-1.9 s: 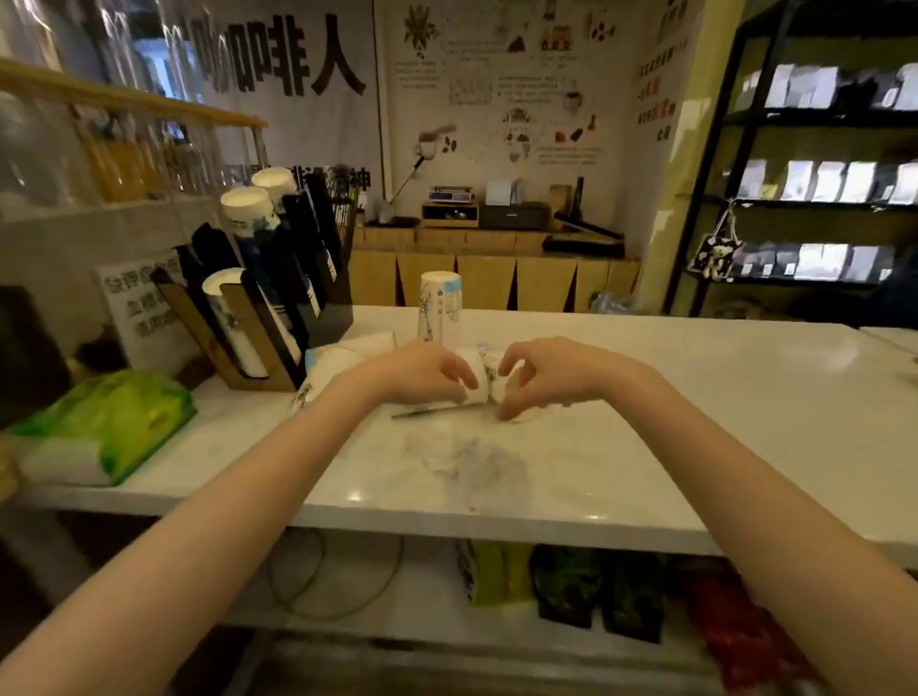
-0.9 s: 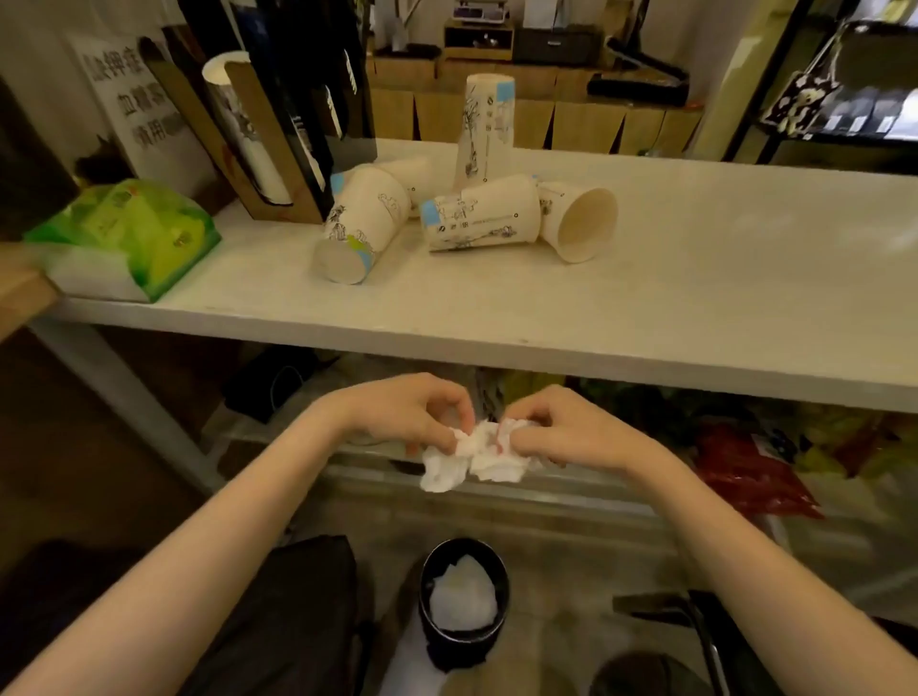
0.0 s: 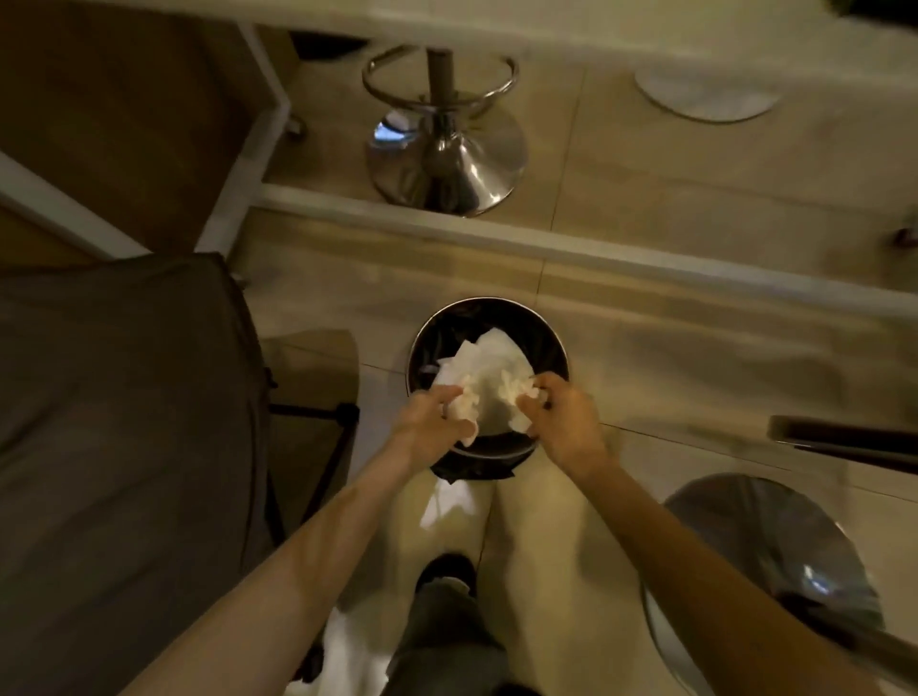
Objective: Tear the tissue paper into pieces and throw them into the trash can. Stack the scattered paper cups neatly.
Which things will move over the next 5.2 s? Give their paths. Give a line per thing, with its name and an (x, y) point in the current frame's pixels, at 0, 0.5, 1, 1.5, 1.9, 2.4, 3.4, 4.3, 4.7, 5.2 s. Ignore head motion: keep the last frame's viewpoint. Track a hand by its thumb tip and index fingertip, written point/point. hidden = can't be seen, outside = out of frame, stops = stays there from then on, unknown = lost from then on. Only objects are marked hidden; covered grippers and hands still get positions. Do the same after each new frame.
right hand: (522, 395)/(523, 384) (523, 398)/(530, 362) unknown

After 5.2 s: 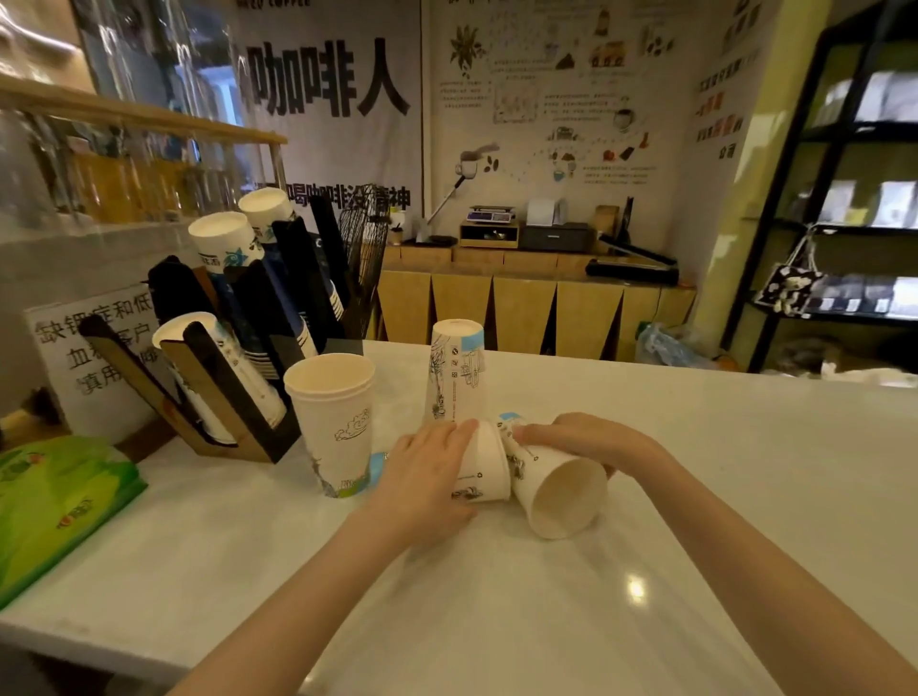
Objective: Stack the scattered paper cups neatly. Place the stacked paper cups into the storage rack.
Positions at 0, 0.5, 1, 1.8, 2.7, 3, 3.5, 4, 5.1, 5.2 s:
paper cup with green and blue base: (336, 428) (336, 428) (336, 428) (330, 441) (340, 322) (377, 234) (467, 295) (467, 354) (488, 345) (498, 350)
paper cup with blue base: (456, 465) (372, 328) (322, 344) hidden hidden hidden hidden hidden hidden hidden
paper cup with blue base: (552, 481) (538, 478) (425, 315) (333, 314) hidden hidden hidden hidden hidden hidden
left hand: (478, 501)/(477, 414) (386, 320)/(320, 224) (352, 365)/(276, 292) (369, 409)/(308, 354) (346, 369)/(302, 331) (377, 220)/(313, 173) (486, 270)/(442, 221) (480, 334)/(434, 293) (482, 427)/(428, 365) (471, 432)/(431, 360)
right hand: (508, 432)/(538, 452) (501, 442)/(506, 455) (417, 310)/(432, 302) (346, 379)/(281, 358) (405, 299)/(410, 260) (440, 303)/(462, 276) (480, 361)/(477, 368) (478, 411)/(483, 416) (465, 394)/(471, 385) (462, 390)/(460, 389)

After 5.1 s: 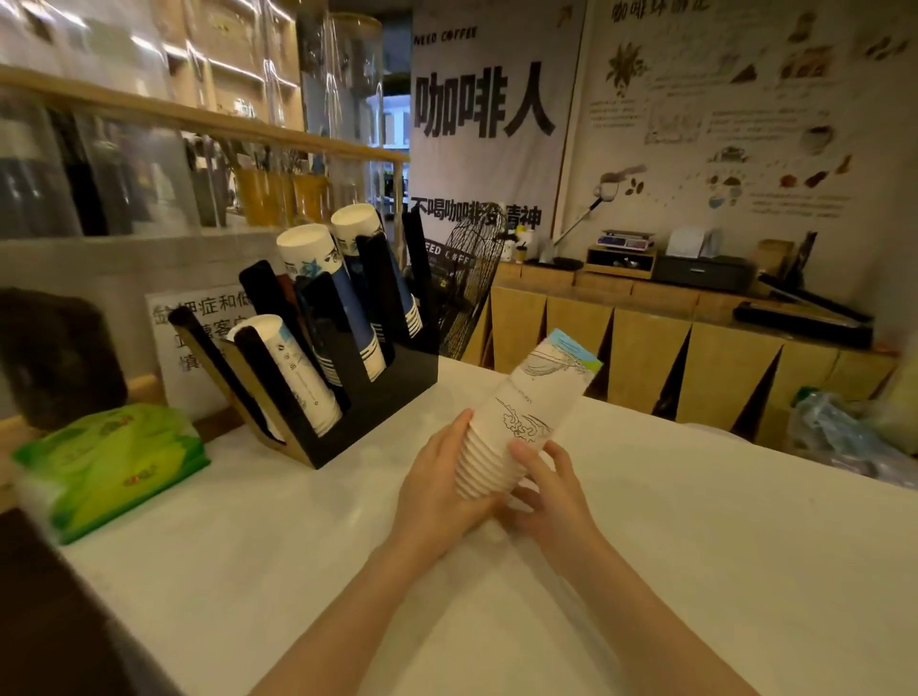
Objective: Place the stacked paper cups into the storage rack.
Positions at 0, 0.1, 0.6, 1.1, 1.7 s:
paper cup with green and blue base: (536, 397) (548, 407) (405, 215) (231, 191) (218, 302)
left hand: (517, 491)/(471, 405) (502, 493)/(472, 400) (335, 306)/(307, 211) (221, 284)/(216, 216) (223, 293)/(210, 228)
right hand: (506, 446)/(522, 435) (502, 442)/(509, 438) (342, 254)/(371, 242) (196, 256)/(252, 227) (286, 325)/(272, 341)

